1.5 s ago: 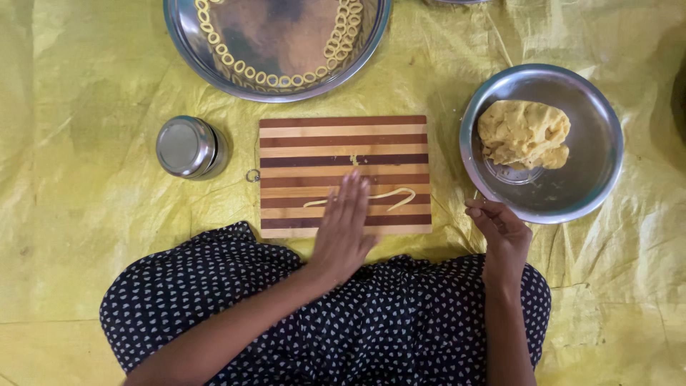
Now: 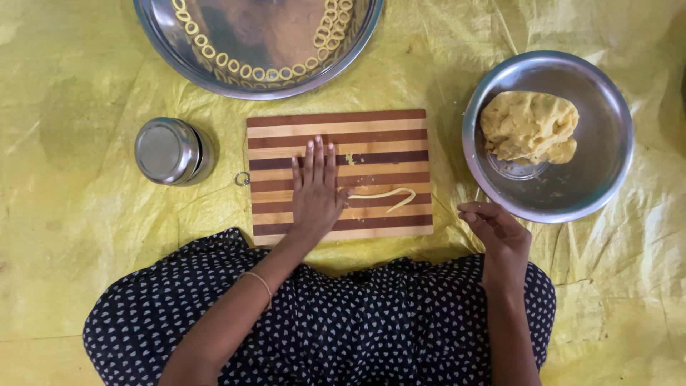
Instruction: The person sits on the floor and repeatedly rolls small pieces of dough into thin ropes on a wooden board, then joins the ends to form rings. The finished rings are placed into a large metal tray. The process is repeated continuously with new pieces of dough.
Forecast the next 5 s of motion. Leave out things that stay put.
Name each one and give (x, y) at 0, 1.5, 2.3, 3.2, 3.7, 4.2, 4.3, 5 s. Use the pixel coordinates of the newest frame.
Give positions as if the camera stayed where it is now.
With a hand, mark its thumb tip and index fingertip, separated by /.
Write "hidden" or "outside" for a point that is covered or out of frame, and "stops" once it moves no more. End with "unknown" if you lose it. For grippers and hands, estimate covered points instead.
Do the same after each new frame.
thin dough rope: (367, 196) (372, 184) (367, 193) (393, 193) (393, 199) (387, 211) stops
left hand: (356, 187)/(330, 144) (389, 187)/(372, 138) (286, 174)/(296, 170) (356, 198)/(365, 197) (361, 214)/(365, 210) (348, 188)/(351, 182) (351, 188)/(352, 182) (353, 197)/(354, 189)
right hand: (470, 217)/(467, 208) (476, 218)/(476, 209) (350, 199)/(346, 188) (372, 206)/(373, 196) (378, 211)/(378, 203) (358, 217)/(358, 215) (356, 216)/(360, 209) (358, 211)/(364, 206)

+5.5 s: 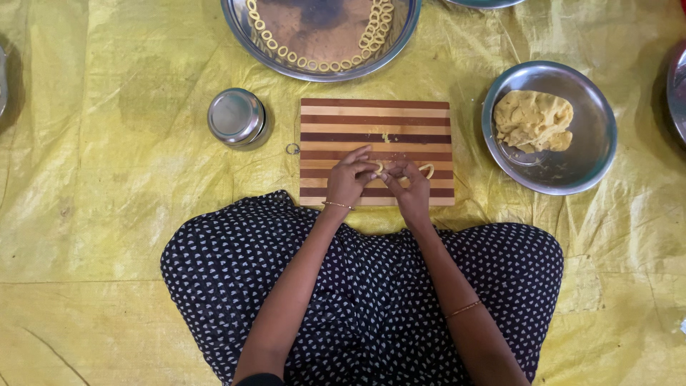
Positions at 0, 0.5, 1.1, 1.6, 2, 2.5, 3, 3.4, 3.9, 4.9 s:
small dough ring: (377, 168) (376, 169) (358, 156) (359, 156) (359, 157) (359, 157) (370, 169) (375, 177) (373, 179) (360, 51)
left hand: (375, 176)/(380, 166) (375, 174)/(377, 169) (359, 157)/(360, 153) (358, 156)/(361, 152) (358, 157)/(361, 156) (356, 155)/(360, 153) (371, 168)/(369, 170) (372, 178)/(371, 177) (370, 166)/(365, 168) (320, 147)/(324, 144)
right hand: (383, 176)/(387, 167) (383, 175)/(389, 166) (364, 192)/(360, 185) (368, 189)/(365, 182) (367, 188)/(365, 182) (368, 188)/(365, 182) (377, 180)/(374, 173) (381, 186)/(372, 171) (378, 185)/(370, 172) (364, 56)/(362, 45)

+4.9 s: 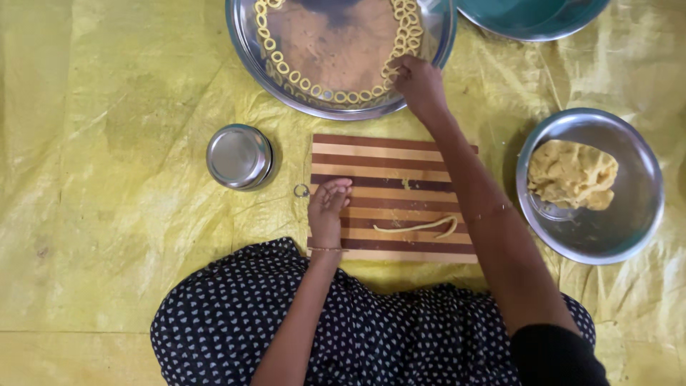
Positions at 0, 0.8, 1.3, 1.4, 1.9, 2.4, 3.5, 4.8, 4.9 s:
thin dough rope: (422, 226) (422, 226) (422, 226) (422, 226) (425, 230) (424, 231) (406, 237) (404, 245) (400, 245)
small dough ring: (392, 71) (376, 78) (383, 96) stops
left hand: (342, 187)/(347, 183) (345, 189)/(351, 185) (344, 190)/(348, 185) (343, 191)/(348, 186) (377, 217)/(380, 213) (376, 230)/(380, 229) (347, 222)/(346, 210) (416, 230)/(392, 191) (426, 230)/(403, 190)
right hand: (397, 80)/(395, 66) (378, 79)/(371, 76) (390, 53)/(382, 50) (403, 44)/(395, 32) (472, 227)/(477, 218) (448, 237)/(462, 237) (459, 232)/(463, 227) (452, 231)/(454, 226) (452, 231)/(454, 225)

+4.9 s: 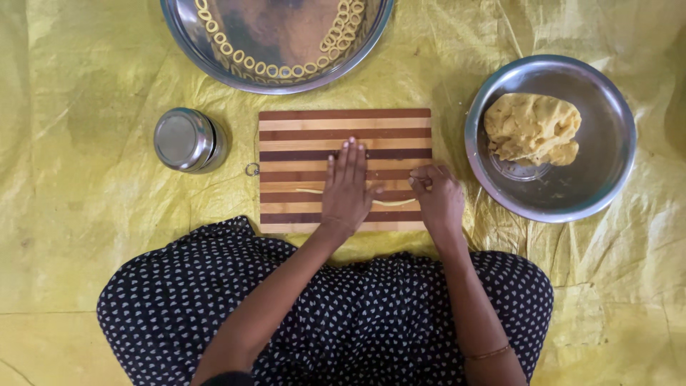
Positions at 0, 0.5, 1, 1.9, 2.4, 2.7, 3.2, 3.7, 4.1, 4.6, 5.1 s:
thin dough rope: (360, 198) (359, 180) (360, 202) (356, 195) (359, 192) (359, 192) (359, 197) (361, 204) (368, 207) (373, 198) (369, 201)
left hand: (384, 181)/(359, 142) (385, 132)/(354, 100) (347, 166)/(317, 134) (335, 159)/(302, 130) (345, 148)/(312, 119) (347, 138)/(313, 110) (303, 160)/(272, 136) (285, 153)/(293, 151) (247, 157)/(260, 153) (322, 184)/(324, 181) (325, 191)/(325, 189)
right hand: (412, 181)/(416, 175) (410, 180)/(414, 176) (413, 182)/(416, 177) (407, 183)/(408, 178) (408, 183)/(409, 178) (407, 184)/(408, 179) (409, 185)/(408, 180) (319, 201)/(336, 171) (329, 159)/(334, 146) (412, 218)/(411, 207) (406, 203)/(410, 195)

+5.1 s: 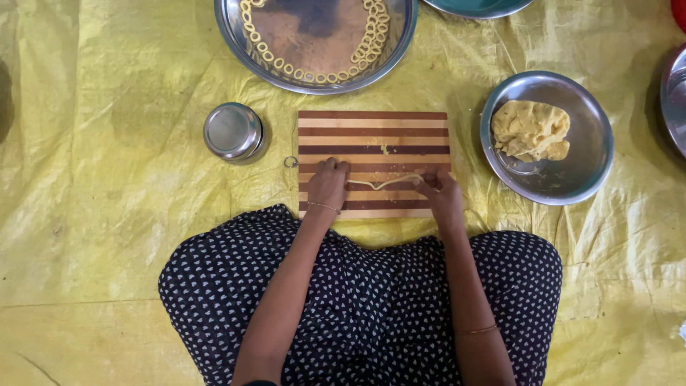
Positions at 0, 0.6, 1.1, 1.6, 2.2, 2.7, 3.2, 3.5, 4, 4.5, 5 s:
thin dough rope: (384, 184) (376, 176) (382, 178) (371, 190) (371, 193) (377, 190) (375, 192) (378, 187) (403, 192) stops
left hand: (342, 180)/(343, 177) (325, 160)/(327, 160) (308, 142)/(306, 138) (309, 139)/(308, 134) (306, 138)/(304, 132) (306, 138)/(305, 132) (307, 138)/(306, 133) (311, 135)/(309, 130) (357, 169)/(360, 165) (368, 196)/(373, 195) (362, 190)/(364, 187)
right hand: (416, 184)/(419, 178) (420, 164)/(424, 155) (325, 137)/(340, 109) (320, 164)/(336, 137) (307, 181)/(316, 150) (315, 132)/(329, 105) (317, 144)/(329, 114) (351, 170)/(354, 160) (373, 192)/(374, 190) (397, 191)/(396, 187) (386, 191)/(386, 178)

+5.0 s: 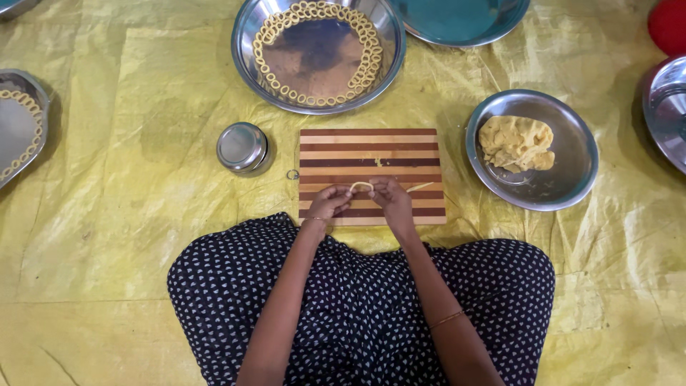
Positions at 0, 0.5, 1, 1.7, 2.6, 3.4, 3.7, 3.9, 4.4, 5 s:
small dough ring: hidden hidden (358, 181) (360, 181) (356, 182) (336, 167) (338, 168) (338, 171) stops
left hand: (350, 194)/(352, 191) (352, 189)/(353, 184) (352, 188)/(361, 182) (354, 187)/(360, 177) (351, 185)/(351, 177) (332, 167)/(336, 165) (338, 173)/(339, 166) (338, 174)/(340, 169) stops
right hand: (370, 191)/(370, 180) (363, 190)/(368, 173) (364, 185)/(373, 168) (366, 184)/(375, 166) (365, 184)/(374, 167) (351, 200)/(344, 191) stops

